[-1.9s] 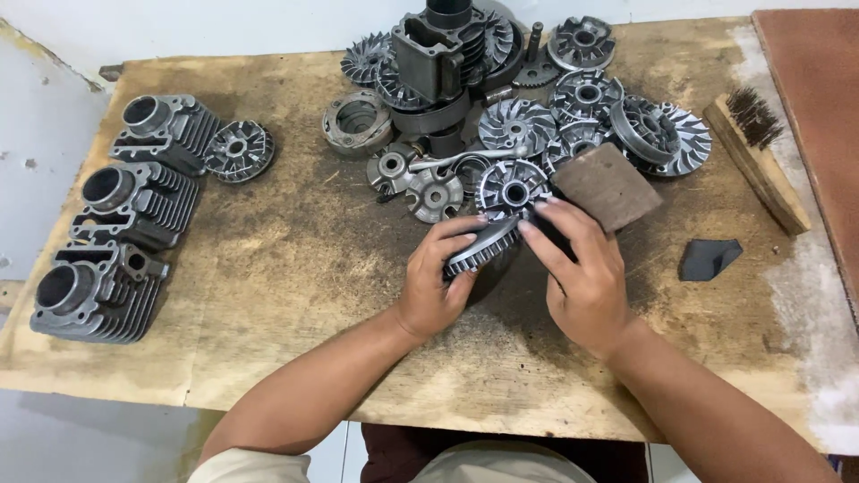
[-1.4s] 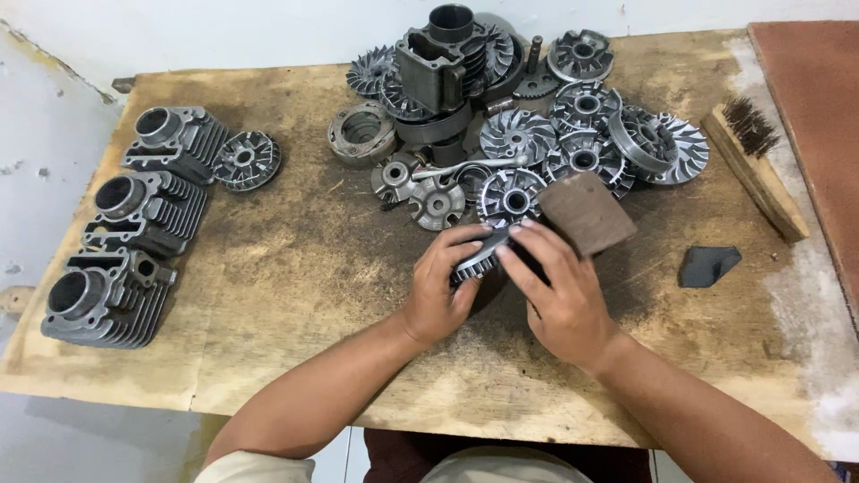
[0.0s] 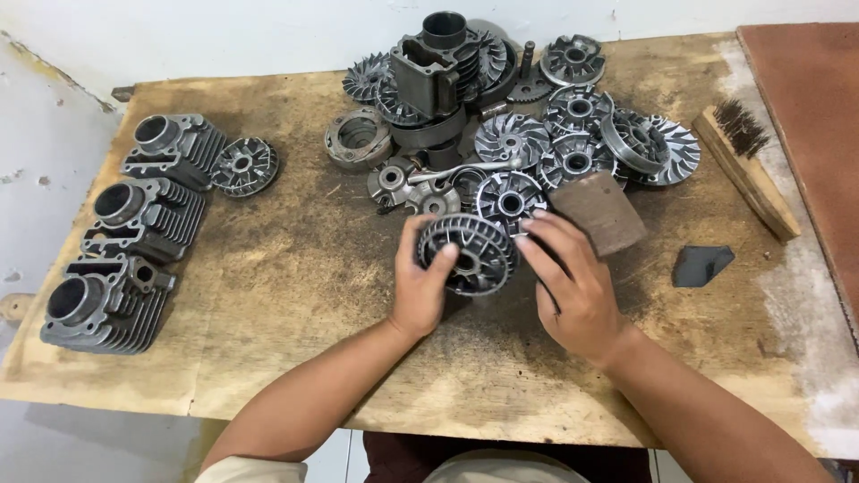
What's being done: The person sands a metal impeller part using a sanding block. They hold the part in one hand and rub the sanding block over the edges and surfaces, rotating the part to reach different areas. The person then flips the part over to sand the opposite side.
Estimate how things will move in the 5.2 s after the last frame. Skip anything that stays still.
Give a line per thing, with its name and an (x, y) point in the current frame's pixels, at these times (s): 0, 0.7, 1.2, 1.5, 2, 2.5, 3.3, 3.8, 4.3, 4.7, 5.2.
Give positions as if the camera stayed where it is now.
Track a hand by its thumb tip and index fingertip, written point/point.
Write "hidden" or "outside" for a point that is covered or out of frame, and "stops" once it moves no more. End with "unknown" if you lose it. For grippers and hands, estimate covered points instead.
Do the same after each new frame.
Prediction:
curled brown and black sandpaper: (585, 224) (564, 239) (556, 233) (556, 234) (554, 234) (541, 242) (573, 213) (561, 236) (561, 236) (562, 229) (556, 237)
left hand: (459, 247)/(444, 224) (455, 236)/(462, 216) (454, 235)/(459, 219) (450, 235)/(459, 217) (456, 231)/(462, 214) (454, 233)/(457, 215) (474, 245)/(477, 220) (468, 240)/(469, 221) (467, 240)/(472, 218) (463, 236)/(465, 219) (470, 240)/(472, 217)
right hand: (541, 256)/(512, 234) (508, 294)/(478, 291) (504, 294)/(479, 285) (508, 294)/(477, 285) (504, 302)/(477, 288) (493, 300)/(463, 297) (535, 256)/(501, 251) (504, 300)/(479, 291) (503, 296)/(476, 291) (504, 293)/(483, 285) (502, 297)/(472, 290)

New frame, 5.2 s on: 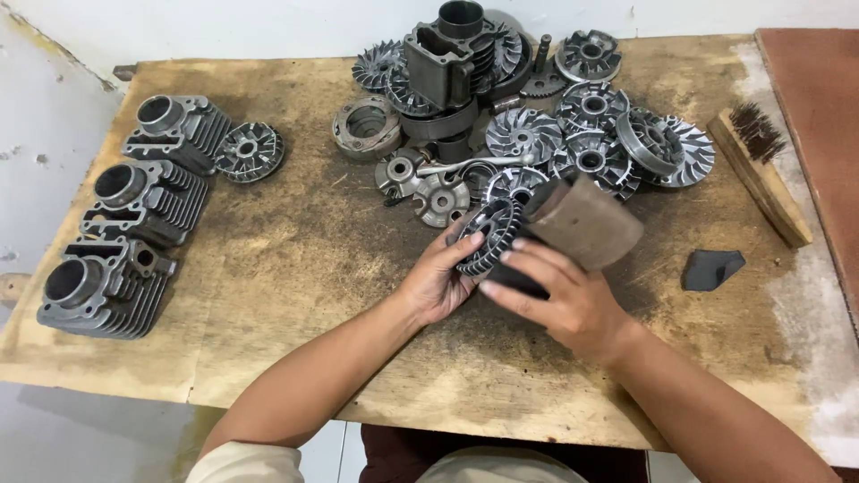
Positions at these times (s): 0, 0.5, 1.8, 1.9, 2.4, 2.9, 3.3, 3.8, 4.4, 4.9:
round finned metal impeller: (489, 239) (490, 236) (495, 261) (493, 263) (492, 260) (495, 259) (492, 262) (492, 265) (493, 262) (496, 256)
curled brown and black sandpaper: (570, 233) (598, 219) (595, 218) (592, 218) (577, 226) (578, 221) (562, 224) (549, 227) (551, 225) (572, 210)
left hand: (481, 233)/(483, 210) (476, 231)/(479, 208) (507, 271)/(495, 247) (502, 269)/(496, 249) (491, 267)/(496, 245) (490, 272)/(501, 243) (495, 275)/(488, 249) (492, 279)/(490, 252) (493, 276)/(492, 249) (496, 272)/(494, 251)
right hand: (512, 293)/(482, 284) (529, 275)/(505, 264) (562, 255)/(538, 238) (548, 260)/(523, 247) (528, 274)/(497, 259) (536, 266)/(504, 254) (535, 281)/(495, 262) (526, 290)/(489, 273) (529, 282)/(492, 264) (552, 267)/(515, 252)

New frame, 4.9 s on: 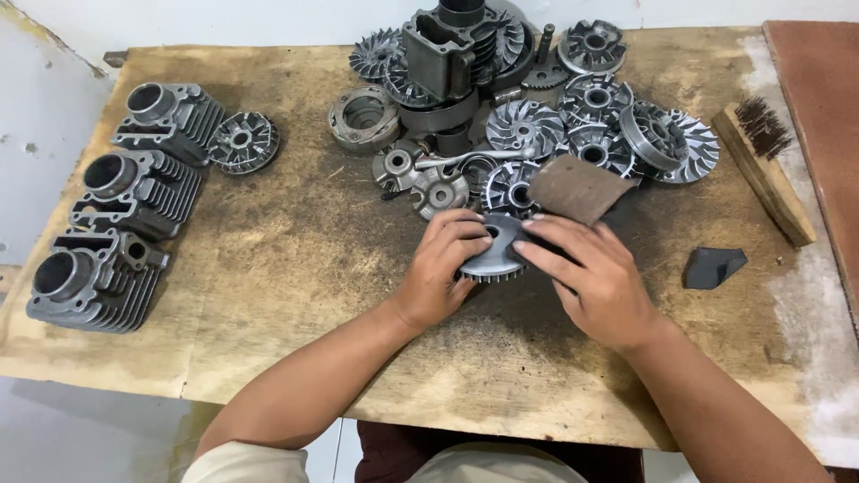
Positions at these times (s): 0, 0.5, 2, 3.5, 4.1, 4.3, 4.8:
round finned metal impeller: (494, 247) (500, 257) (484, 295) (472, 292) (467, 273) (469, 276) (468, 240)
curled brown and black sandpaper: (572, 200) (552, 216) (549, 228) (523, 258) (522, 261) (520, 256) (533, 250)
left hand: (494, 262)/(492, 241) (493, 241)/(485, 194) (489, 222)/(526, 262) (477, 236)/(524, 237) (467, 195)/(519, 238) (466, 200)/(523, 235) (416, 190)/(478, 205)
right hand: (551, 258)/(514, 242) (540, 269)/(521, 244) (508, 305)/(475, 283) (501, 339)/(459, 322) (502, 342)/(464, 328) (500, 338)/(456, 322) (522, 351)/(468, 310)

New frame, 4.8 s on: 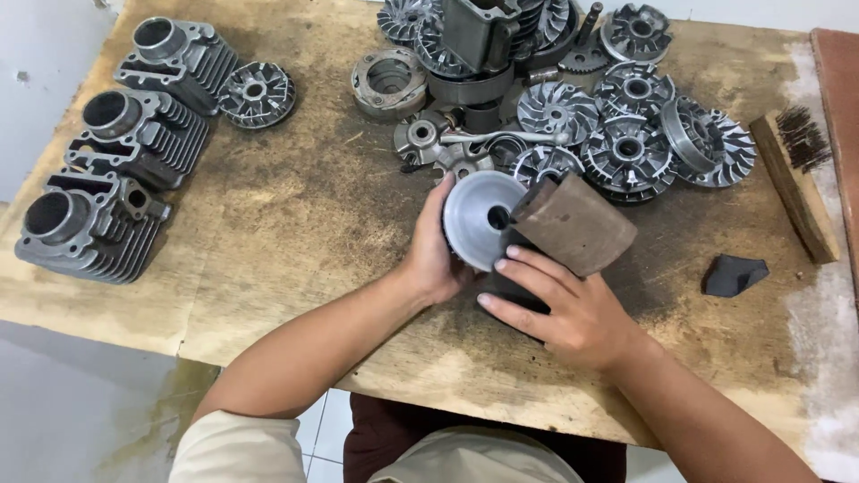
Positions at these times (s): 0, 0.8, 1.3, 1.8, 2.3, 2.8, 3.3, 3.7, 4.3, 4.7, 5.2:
round finned metal impeller: (489, 220) (484, 212) (484, 221) (482, 230) (490, 264) (497, 256) (506, 263) (505, 256) (505, 251) (507, 256) (506, 248)
curled brown and black sandpaper: (562, 239) (574, 234) (588, 224) (599, 226) (603, 222) (615, 213) (605, 221) (600, 226) (580, 244) (583, 231) (577, 225)
left hand: (441, 161)/(502, 184) (437, 167)/(487, 182) (448, 164)/(493, 191) (455, 169)/(489, 203) (477, 196)/(503, 231) (475, 194)/(522, 202) (510, 248)/(538, 226) (514, 243)/(536, 229) (510, 226)/(535, 224) (502, 216)/(539, 223) (491, 201)/(530, 203)
right hand: (540, 343)/(484, 295) (535, 321)/(487, 294) (551, 315)/(511, 290) (566, 330)/(519, 298) (574, 325)/(526, 294) (574, 287)/(539, 273) (552, 288)/(518, 276) (540, 295)/(508, 274) (524, 317)/(486, 281) (526, 308)/(492, 270) (527, 294)/(486, 281)

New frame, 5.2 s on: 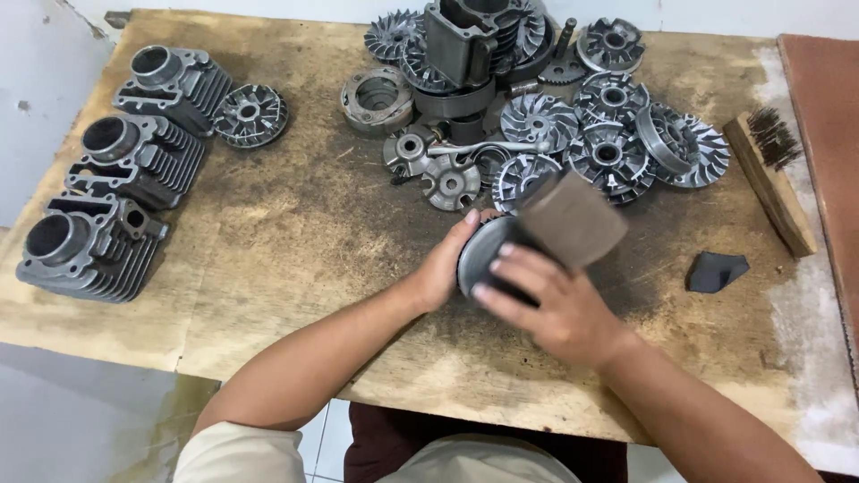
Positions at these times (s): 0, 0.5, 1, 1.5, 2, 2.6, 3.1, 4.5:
round finned metal impeller: (494, 258) (487, 254) (476, 232) (470, 224) (468, 230) (480, 254) (499, 270) (494, 261)
curled brown and black sandpaper: (558, 232) (557, 236) (541, 246) (564, 223) (561, 236) (582, 215) (576, 216) (559, 231)
left hand: (477, 214)/(515, 215) (457, 191)/(508, 210) (423, 180)/(483, 192) (417, 175)/(471, 188) (433, 184)/(474, 203) (446, 187)/(495, 215) (481, 229)/(527, 219) (493, 234)/(522, 227)
right hand: (516, 300)/(475, 290) (515, 304)/(479, 284) (507, 309)/(466, 303) (521, 292)/(491, 272) (522, 320)/(487, 302) (556, 282)/(527, 261) (548, 272)/(534, 244) (512, 298)/(479, 283)

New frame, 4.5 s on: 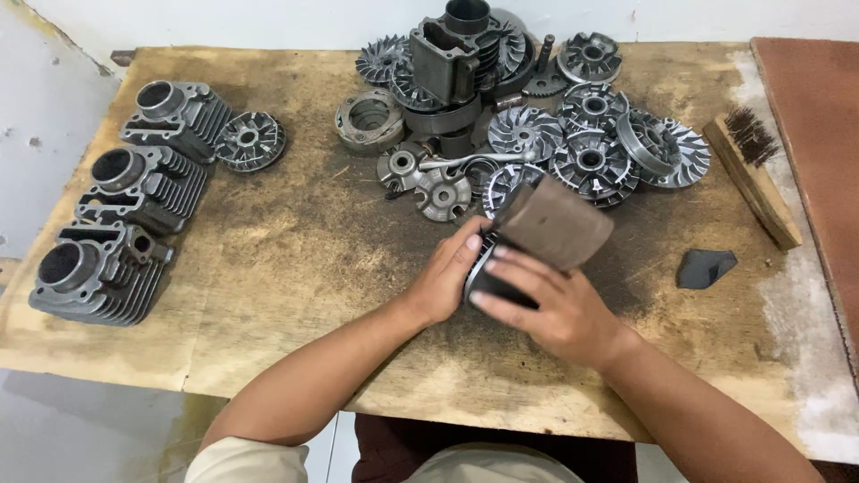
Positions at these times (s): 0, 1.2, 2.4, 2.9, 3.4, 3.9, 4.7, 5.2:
round finned metal impeller: (483, 268) (490, 271) (495, 266) (489, 265) (493, 263) (486, 272) (470, 255) (456, 229)
curled brown and black sandpaper: (544, 236) (557, 223) (574, 210) (559, 222) (580, 207) (560, 219) (568, 212) (555, 221)
left hand: (480, 243)/(509, 235) (467, 238)/(510, 247) (475, 237)/(514, 226) (478, 242)/(511, 232) (480, 242)/(521, 220) (489, 260)/(521, 232) (429, 204)/(475, 213) (411, 197)/(452, 204)
right hand: (502, 304)/(469, 290) (517, 284)/(487, 270) (536, 260)/(503, 244) (520, 278)/(482, 268) (533, 259)/(502, 238) (522, 271)/(488, 258) (538, 269)/(508, 259) (525, 281)/(491, 274)

